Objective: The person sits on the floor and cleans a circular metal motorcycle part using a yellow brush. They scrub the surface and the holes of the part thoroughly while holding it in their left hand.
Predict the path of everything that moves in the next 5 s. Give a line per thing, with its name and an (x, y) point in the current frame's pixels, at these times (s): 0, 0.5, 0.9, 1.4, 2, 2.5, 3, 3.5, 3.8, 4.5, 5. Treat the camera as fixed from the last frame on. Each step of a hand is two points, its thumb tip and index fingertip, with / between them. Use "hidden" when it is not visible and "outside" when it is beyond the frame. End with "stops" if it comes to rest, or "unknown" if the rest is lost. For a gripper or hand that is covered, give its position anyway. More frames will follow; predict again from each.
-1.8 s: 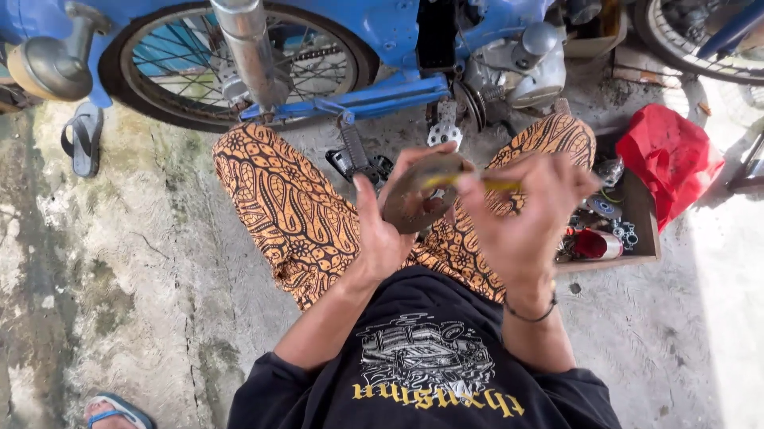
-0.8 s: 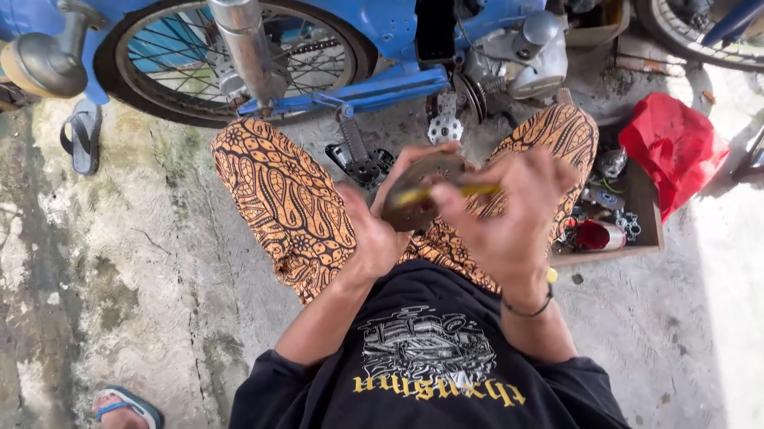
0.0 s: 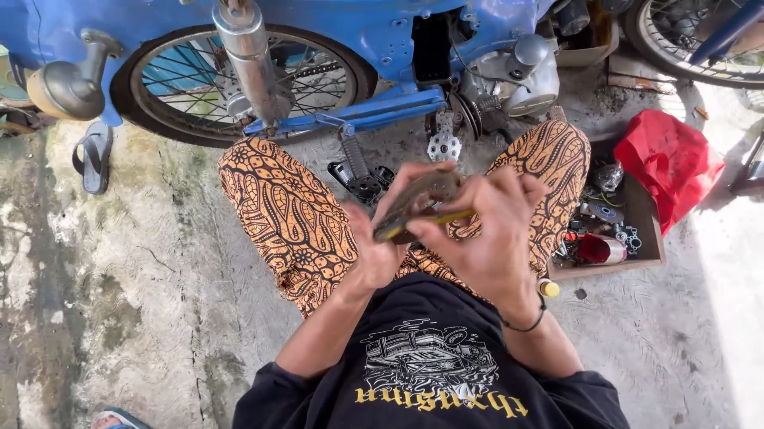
yellow brush: (451, 217) (475, 200) (458, 212) (457, 209) (442, 217) (466, 197) (473, 190) (447, 212) (442, 213) (472, 187) (460, 205)
left hand: (351, 208)/(444, 177) (344, 210)/(440, 178) (342, 210)/(438, 177) (338, 209)/(439, 174) (338, 211)/(439, 179) (334, 214)/(430, 179) (330, 215)/(432, 177) (329, 209)/(432, 174) (330, 209)/(431, 176) (333, 211)/(431, 176) (336, 216)/(435, 179)
right hand: (410, 229)/(452, 217) (437, 206)/(479, 196) (421, 220)/(466, 208) (424, 217)/(469, 203) (415, 219)/(459, 208) (424, 208)/(468, 195) (425, 208)/(470, 197) (414, 213)/(459, 203) (406, 216)/(452, 207) (427, 204)/(471, 192) (422, 213)/(463, 205)

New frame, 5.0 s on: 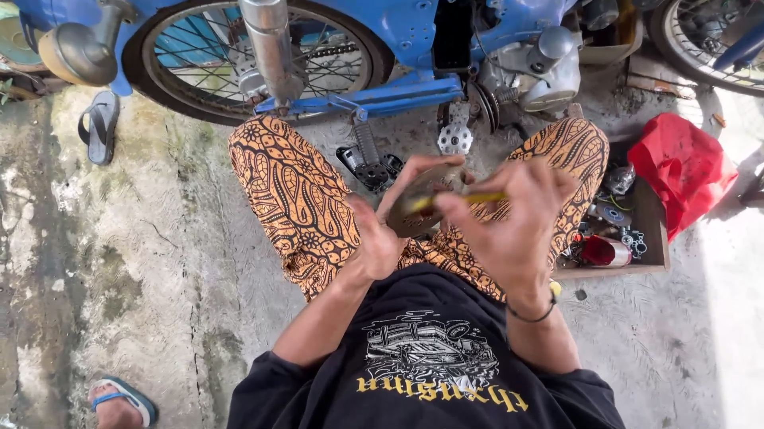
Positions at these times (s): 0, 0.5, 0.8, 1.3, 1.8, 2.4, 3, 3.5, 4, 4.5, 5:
yellow brush: (477, 198) (460, 206) (458, 211) (493, 183) (483, 187) (499, 178) (500, 180) (464, 207) (476, 195) (499, 174) (490, 187)
right hand: (438, 204)/(480, 198) (431, 210)/(473, 202) (428, 209)/(473, 205) (449, 194)/(493, 188) (441, 198)/(483, 191) (447, 191)/(490, 186) (447, 196)/(490, 191) (429, 205)/(472, 200) (440, 199)/(486, 191) (451, 181)/(494, 182) (446, 196)/(489, 193)

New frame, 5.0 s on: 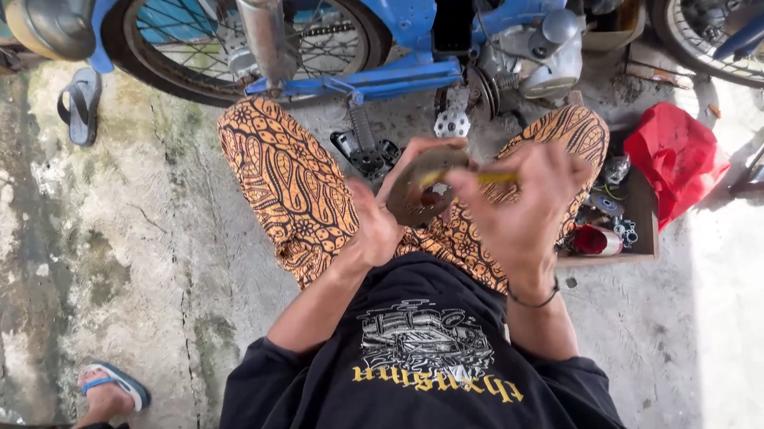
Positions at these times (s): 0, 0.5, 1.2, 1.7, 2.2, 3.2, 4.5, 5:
circular metal plate: (427, 186) (426, 179) (431, 185) (437, 173) (446, 131) (460, 81) (433, 102) (446, 98)
yellow brush: (492, 178) (458, 197) (488, 171) (501, 150) (504, 117) (519, 79) (521, 84) (534, 83)
left hand: (351, 183)/(459, 153) (353, 175)/(461, 150) (355, 173)/(464, 156) (358, 144)/(472, 136) (372, 99)/(468, 88) (427, 47)/(500, 30) (403, 75)/(475, 51) (415, 72)/(488, 52)
right hand: (447, 186)/(491, 184) (429, 196)/(476, 190) (441, 184)/(481, 177) (473, 158)/(486, 129) (485, 104)/(480, 115) (478, 77)/(518, 75) (468, 91)/(507, 92) (474, 95)/(518, 91)

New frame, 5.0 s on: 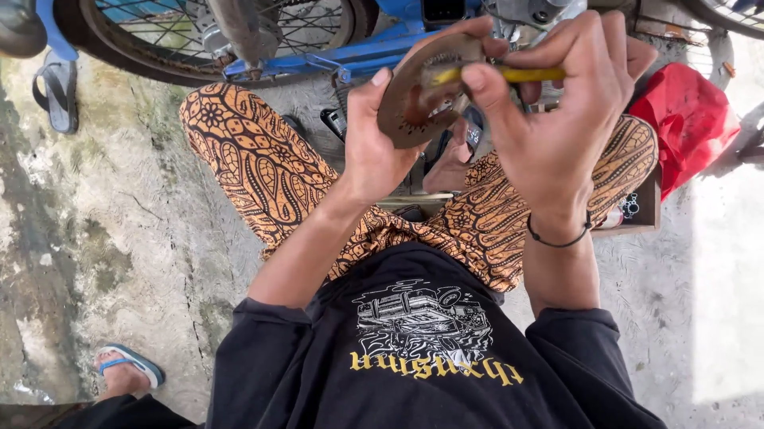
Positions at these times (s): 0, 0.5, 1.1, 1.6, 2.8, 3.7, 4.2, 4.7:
circular metal plate: (429, 91) (435, 95) (437, 111) (433, 111) (429, 116) (426, 124) (416, 132) (413, 127)
yellow brush: (528, 74) (527, 84) (523, 96) (506, 109) (500, 113) (490, 130) (477, 136) (476, 131)
left hand: (390, 64)/(477, 33) (390, 69)/(484, 33) (402, 84)/(484, 55) (394, 84)/(482, 57) (383, 91)/(476, 51) (375, 102)/(468, 65) (366, 110)/(453, 71) (369, 101)/(452, 64)
right hand: (457, 91)/(510, 80) (464, 96)/(516, 82) (463, 112)/(506, 100) (447, 131)/(496, 118) (442, 128)/(495, 115) (436, 137)/(489, 128) (426, 140)/(475, 129) (426, 130)/(474, 124)

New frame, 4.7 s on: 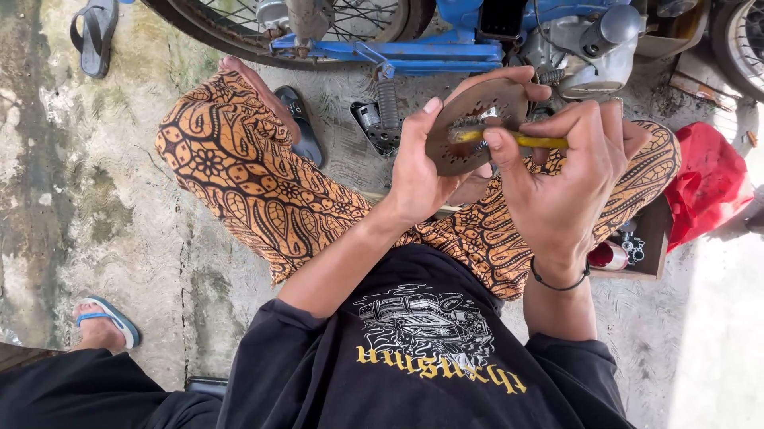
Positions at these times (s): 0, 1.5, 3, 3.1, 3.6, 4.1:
circular metal plate: (476, 126) (518, 30) outside outside outside outside
yellow brush: (537, 142) outside outside outside outside outside
left hand: (442, 92)/(526, 72) outside outside outside outside outside
right hand: (490, 132)/(533, 135) outside outside outside outside outside

